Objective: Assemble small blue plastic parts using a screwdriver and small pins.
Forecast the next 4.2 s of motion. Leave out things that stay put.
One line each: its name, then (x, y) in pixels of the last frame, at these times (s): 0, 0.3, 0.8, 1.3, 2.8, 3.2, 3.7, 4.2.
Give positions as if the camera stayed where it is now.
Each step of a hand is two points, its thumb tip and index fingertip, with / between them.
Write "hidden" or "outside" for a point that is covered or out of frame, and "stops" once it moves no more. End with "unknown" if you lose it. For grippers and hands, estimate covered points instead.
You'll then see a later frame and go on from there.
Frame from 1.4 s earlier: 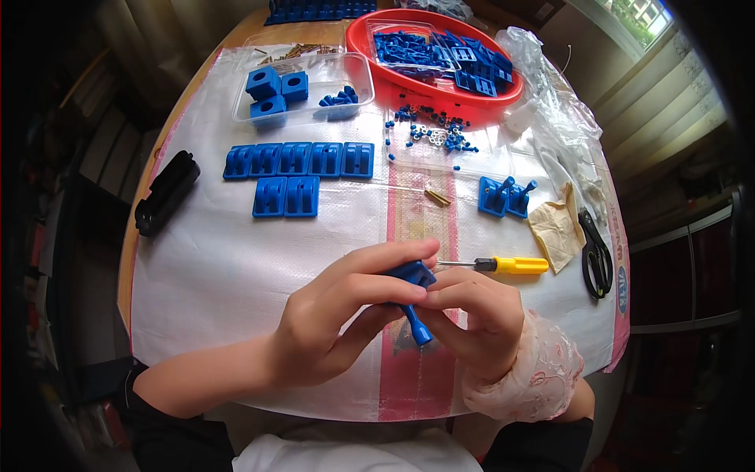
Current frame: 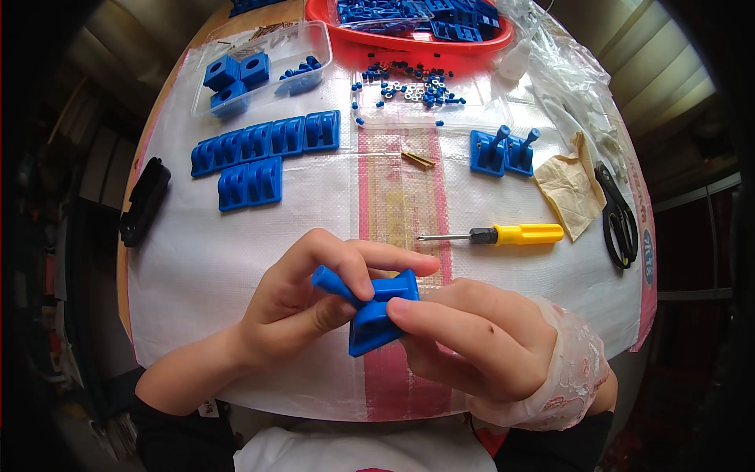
blue plastic bracket with lever: (380, 310) (381, 306) (378, 297) (376, 299) (380, 279) (378, 278) (378, 275) (384, 267)
small brass pin: hidden hidden hidden hidden (387, 299) (388, 302) (394, 304) (405, 265)
left hand: (347, 309)/(363, 284) (345, 300)/(366, 277) (350, 300)/(363, 269) (353, 292)/(358, 268) (350, 284)/(352, 256) (357, 293)/(356, 266) (357, 285)/(358, 269) (365, 286)/(364, 263)
right hand: (411, 343)/(386, 302) (416, 333)/(389, 292) (418, 309)/(389, 271) (416, 312)/(388, 274) (417, 337)/(396, 310) (411, 335)/(399, 306) (389, 325)/(408, 303) (412, 272)/(417, 258)

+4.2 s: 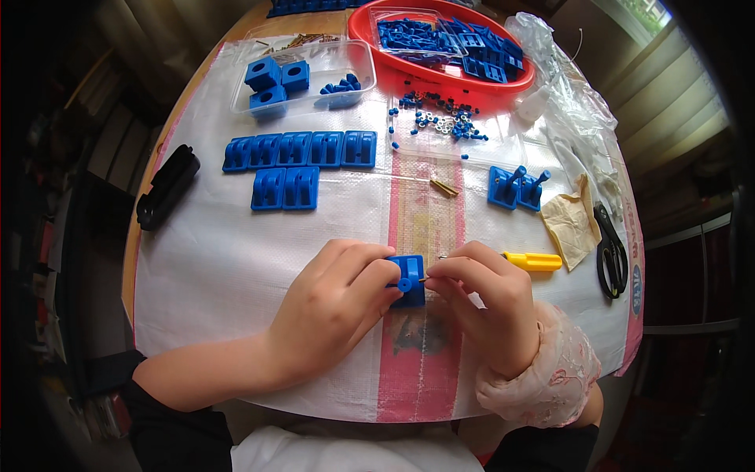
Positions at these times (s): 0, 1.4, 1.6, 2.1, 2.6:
left hand: (385, 295)/(389, 274) (396, 304)/(394, 270) (394, 300)/(396, 271) (389, 301)/(407, 283) (381, 291)/(411, 275)
right hand: (430, 286)/(436, 274) (434, 289)/(429, 270) (437, 286)/(430, 267) (492, 231)/(483, 218) (541, 237)/(531, 222)

